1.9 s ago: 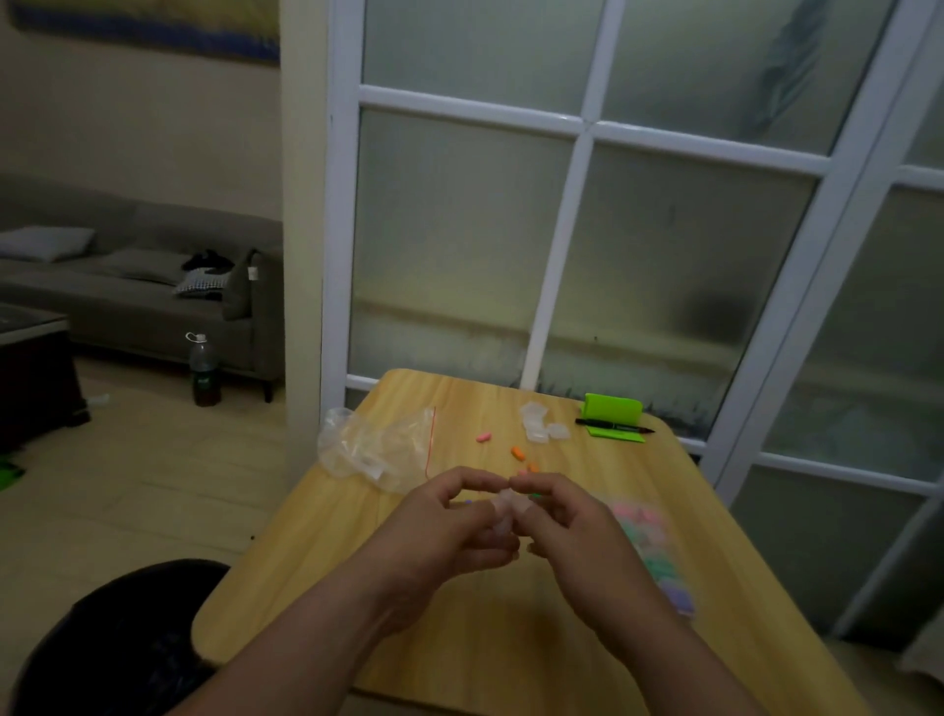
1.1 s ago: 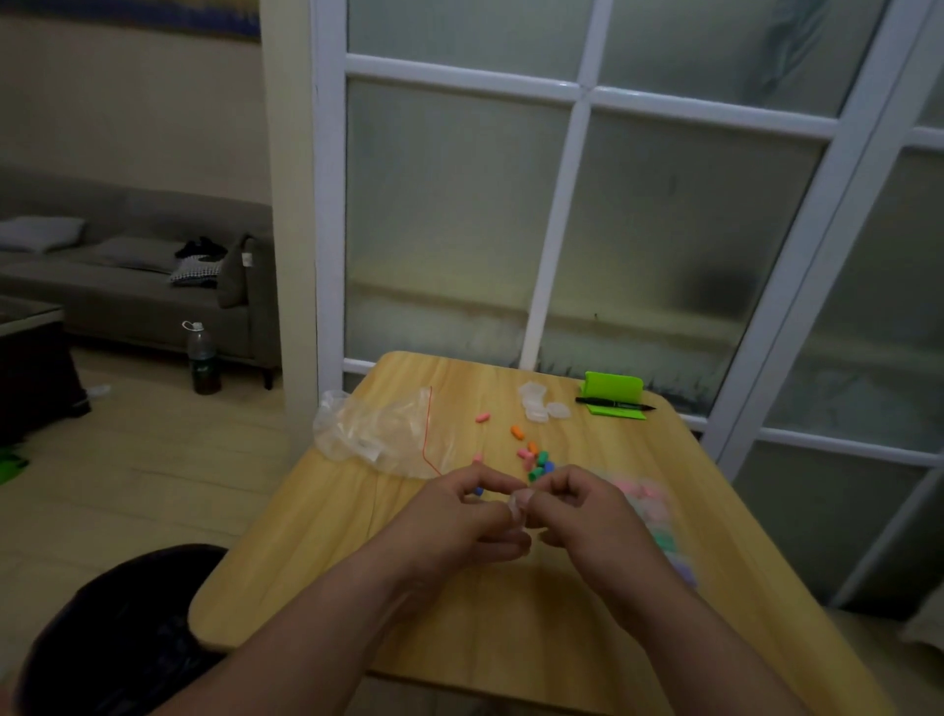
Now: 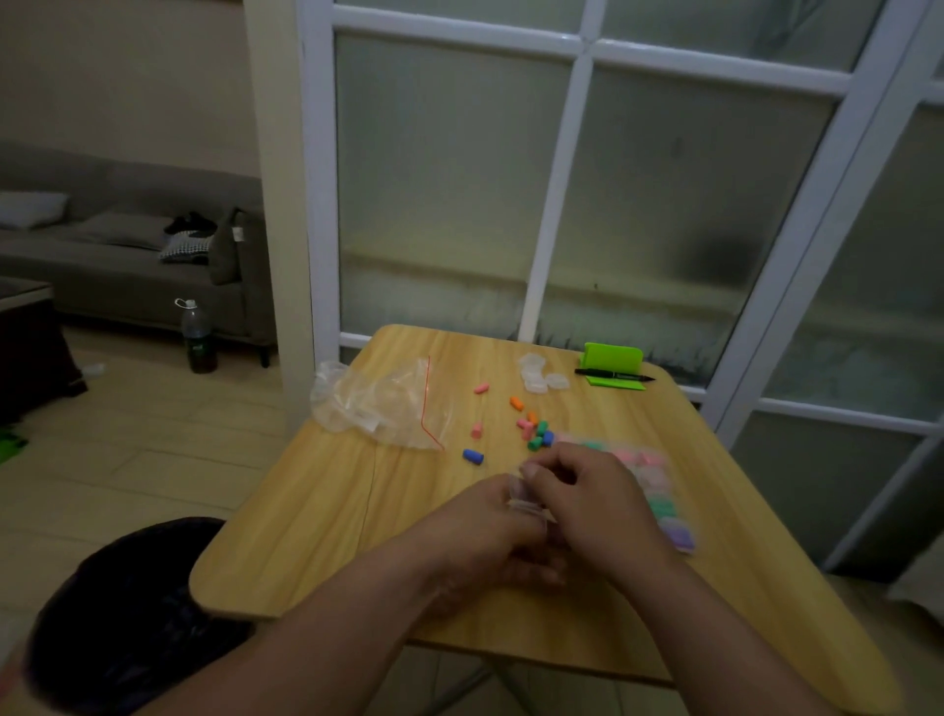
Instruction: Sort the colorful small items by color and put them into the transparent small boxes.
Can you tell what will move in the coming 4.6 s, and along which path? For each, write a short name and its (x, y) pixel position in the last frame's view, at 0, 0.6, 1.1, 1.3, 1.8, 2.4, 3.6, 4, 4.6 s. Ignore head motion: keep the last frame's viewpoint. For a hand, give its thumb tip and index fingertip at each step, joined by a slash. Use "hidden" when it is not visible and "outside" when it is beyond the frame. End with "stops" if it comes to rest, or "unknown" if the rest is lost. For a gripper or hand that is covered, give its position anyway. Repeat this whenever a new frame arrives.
small transparent box: (528, 503) (505, 505) (445, 458) (420, 443) (429, 434) (457, 445) (462, 449) (463, 444) (476, 451)
green foam earplug: (543, 427) (543, 427) (543, 427) (543, 427) (545, 430) (552, 397) (464, 471) (465, 467) (477, 473)
green foam earplug: (535, 443) (535, 443) (535, 443) (535, 443) (535, 443) (535, 443) (535, 443) (533, 448) (522, 421)
left hand: (552, 542)/(568, 521) (512, 454)/(553, 483) (435, 418)/(471, 449) (406, 412)/(446, 431) (413, 404)/(453, 425) (444, 405)/(485, 431) (449, 411)/(489, 435) (447, 407)/(489, 432) (462, 412)/(504, 441)
right hand: (531, 466)/(523, 474) (520, 458)/(518, 464) (582, 410)/(569, 416) (580, 412)/(565, 407) (546, 421)/(543, 436) (557, 382)/(553, 388) (583, 426)/(568, 422) (530, 442)/(534, 438) (535, 424)/(529, 414)

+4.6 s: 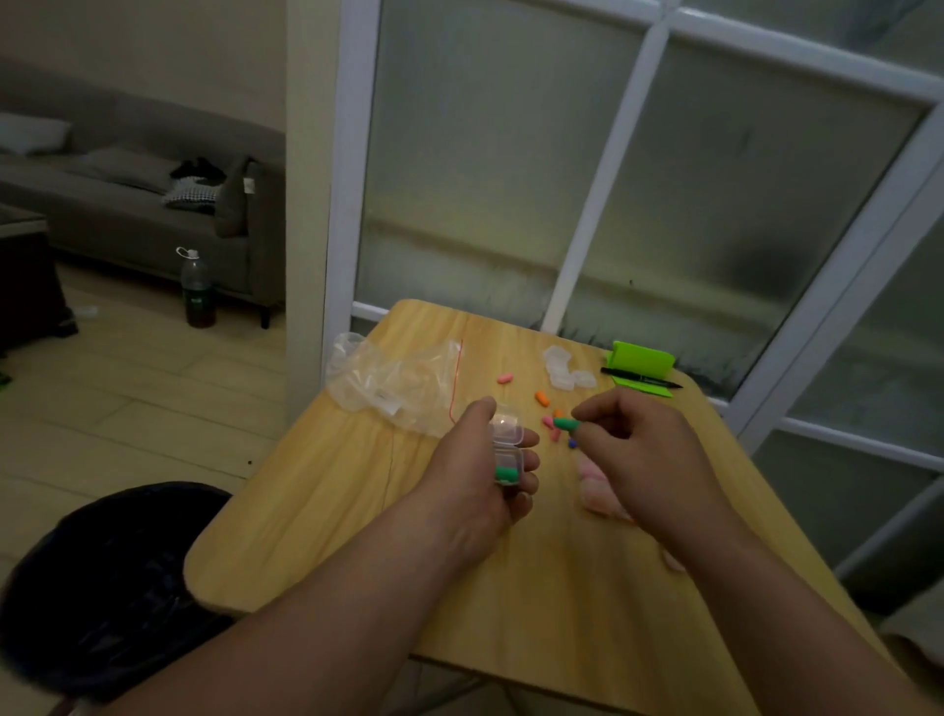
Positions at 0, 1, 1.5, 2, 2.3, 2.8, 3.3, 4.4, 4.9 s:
small transparent box: (507, 450) (530, 472) (541, 472) (586, 492) (662, 516) (660, 533) (653, 545) stops
green foam earplug: (506, 474) (527, 492) (540, 481) hidden hidden hidden hidden hidden hidden
green foam earplug: (566, 424) (530, 479) (544, 471) hidden hidden hidden hidden hidden hidden
left hand: (496, 406)/(539, 442) (520, 411)/(569, 461) (552, 450)/(581, 467) (599, 498)/(618, 481) (670, 512)/(693, 507) (585, 437)/(592, 439) (548, 418)/(555, 414) (530, 371)/(549, 382) (563, 405)/(559, 382)
right hand: (577, 428)/(572, 416) (562, 434)/(542, 412) (542, 488)/(562, 463) (651, 503)/(652, 469) (650, 533)/(638, 484) (653, 547)/(645, 500) (642, 547)/(638, 497) (553, 378)/(577, 373) (571, 380)/(575, 373)

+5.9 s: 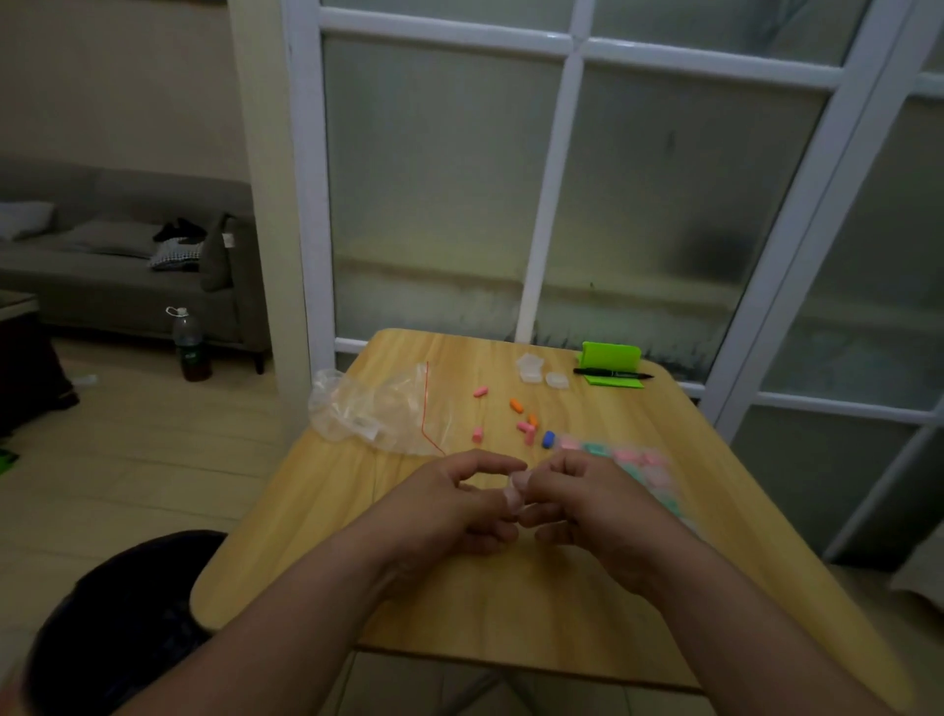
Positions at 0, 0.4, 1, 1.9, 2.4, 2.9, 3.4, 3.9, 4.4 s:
small transparent box: (516, 492) (516, 490) (512, 501) (487, 501) (470, 479) (466, 475) (483, 477) (468, 471) (409, 460)
pink foam earplug: (529, 438) (529, 438) (529, 438) (529, 438) (529, 437) (576, 419) (483, 486) (464, 493) (412, 478)
left hand: (524, 496)/(527, 473) (521, 499)/(529, 480) (495, 488)/(513, 477) (492, 449)/(526, 484) (473, 437)/(500, 460) (462, 439)/(497, 457) (483, 439)/(514, 454) (467, 433)/(500, 453) (399, 417)/(437, 432)
right hand: (513, 480)/(519, 491) (515, 480)/(530, 493) (530, 485)/(532, 490) (537, 425)/(525, 424) (531, 429)/(524, 427) (584, 413)/(579, 413) (487, 485)/(490, 484) (467, 488)/(468, 481) (502, 437)/(491, 439)

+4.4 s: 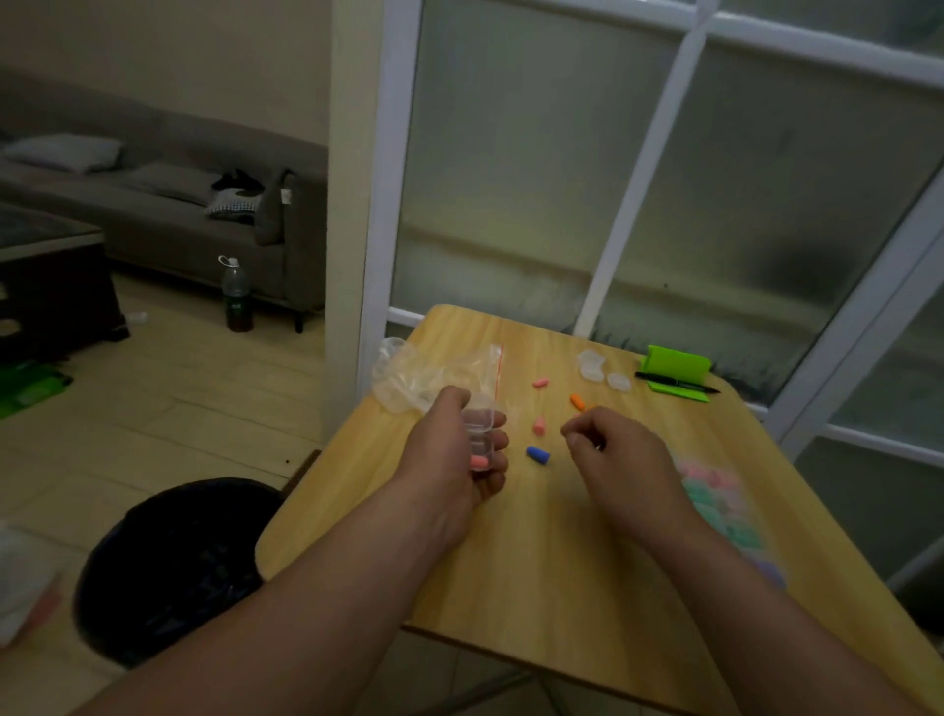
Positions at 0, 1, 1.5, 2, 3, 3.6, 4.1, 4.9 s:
small transparent box: (478, 443) (539, 457) (582, 484) (586, 487) (583, 491) (607, 487) (670, 525) (648, 535)
pink foam earplug: (479, 462) (538, 479) (583, 505) (584, 509) hidden hidden hidden hidden
pink foam earplug: (538, 428) (625, 432) (592, 486) (583, 493) hidden hidden hidden hidden
left hand: (474, 397)/(511, 418) (540, 414)/(574, 439) (600, 438)/(620, 459) (600, 442)/(635, 471) (604, 481)/(659, 480) (631, 505)/(648, 466) (574, 416)/(585, 411) (568, 381)/(586, 379)
right hand: (573, 433)/(561, 433) (629, 431)/(636, 435) (603, 488)/(609, 490) (637, 466)/(627, 449) (580, 497)/(584, 472) (671, 491)/(674, 459) (664, 515)/(661, 482) (671, 472)/(674, 456)

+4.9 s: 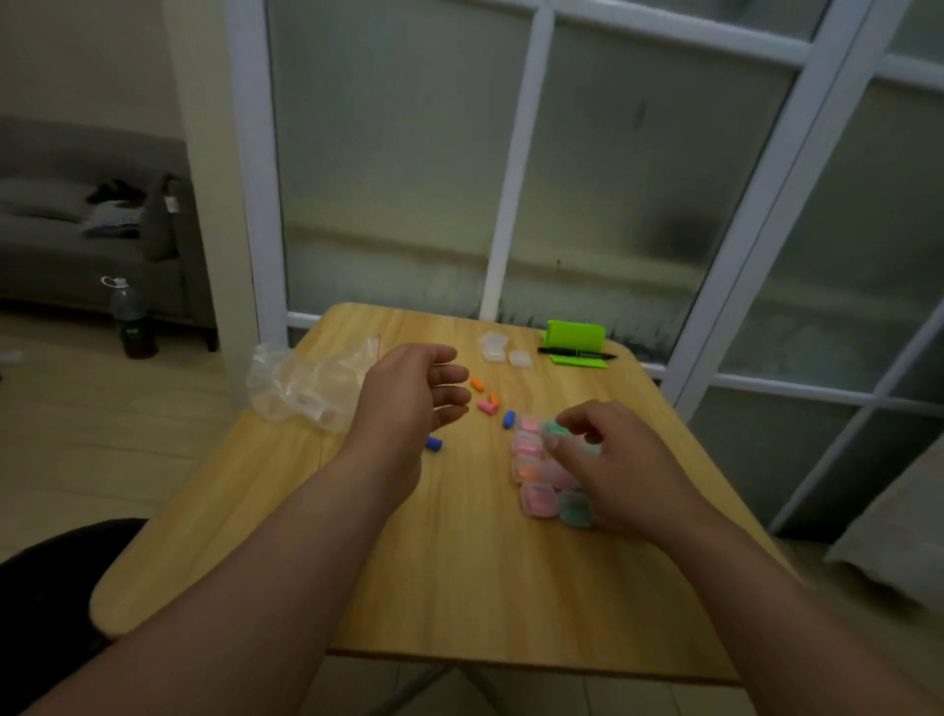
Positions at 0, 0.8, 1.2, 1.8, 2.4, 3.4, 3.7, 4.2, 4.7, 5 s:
small transparent box: (521, 359) (518, 356) (536, 349) (487, 426) (489, 451) (476, 441) (465, 471) (385, 458) (395, 451) (415, 449)
blue foam earplug: (432, 443) (432, 443) (432, 443) (432, 443) (432, 443) (432, 443) (432, 443) (432, 443) (434, 423) (427, 443)
left hand: (435, 361)/(456, 356) (450, 341)/(467, 338) (478, 370)/(485, 359) (490, 425)/(492, 427) (494, 444)/(503, 428) (445, 431)/(469, 415) (462, 490)/(476, 458) (383, 418)/(416, 442) (387, 417)/(427, 437) (402, 412)/(439, 425)
right hand: (550, 435)/(555, 419) (514, 354)/(519, 350) (530, 359)/(525, 347) (483, 434)/(481, 400) (489, 429)/(493, 446) (499, 428)/(493, 433) (490, 433)/(473, 428) (462, 417)/(455, 415) (445, 421)/(442, 422) (437, 445)/(435, 444)

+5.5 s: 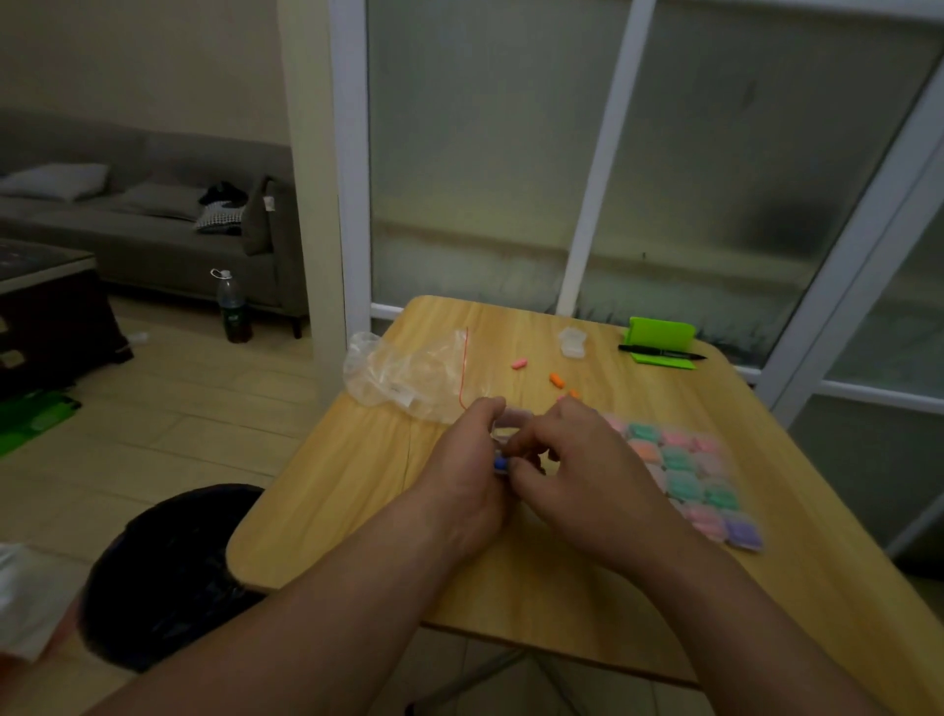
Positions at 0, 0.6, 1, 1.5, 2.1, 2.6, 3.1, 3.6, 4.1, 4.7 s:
small transparent box: (503, 444) (498, 438) (510, 435) (513, 435) (520, 440) (521, 440) (518, 452) (539, 453) (567, 453) (577, 454)
blue foam earplug: (501, 464) (494, 448) (505, 444) (508, 441) (516, 455) (520, 456) (518, 458) hidden hidden hidden
blue foam earplug: (592, 419) (592, 419) (592, 420) (578, 398) (515, 446) (520, 446) (520, 448) hidden hidden hidden
left hand: (503, 407)/(537, 424) (489, 401)/(524, 421) (500, 397)/(536, 416) (502, 397)/(539, 420) (506, 403)/(543, 427) (507, 398)/(540, 425) (511, 401)/(542, 430) (539, 446)/(549, 431) (562, 439)/(559, 424) (526, 380)/(535, 374)
right hand: (510, 464)/(502, 456) (587, 392)/(575, 384) (590, 413)/(595, 419) (576, 394)/(568, 381) (530, 448)/(526, 448) (558, 425)/(549, 407) (516, 471)/(516, 442) (532, 466)/(538, 412) (554, 458)/(548, 421) (578, 422)/(581, 400)

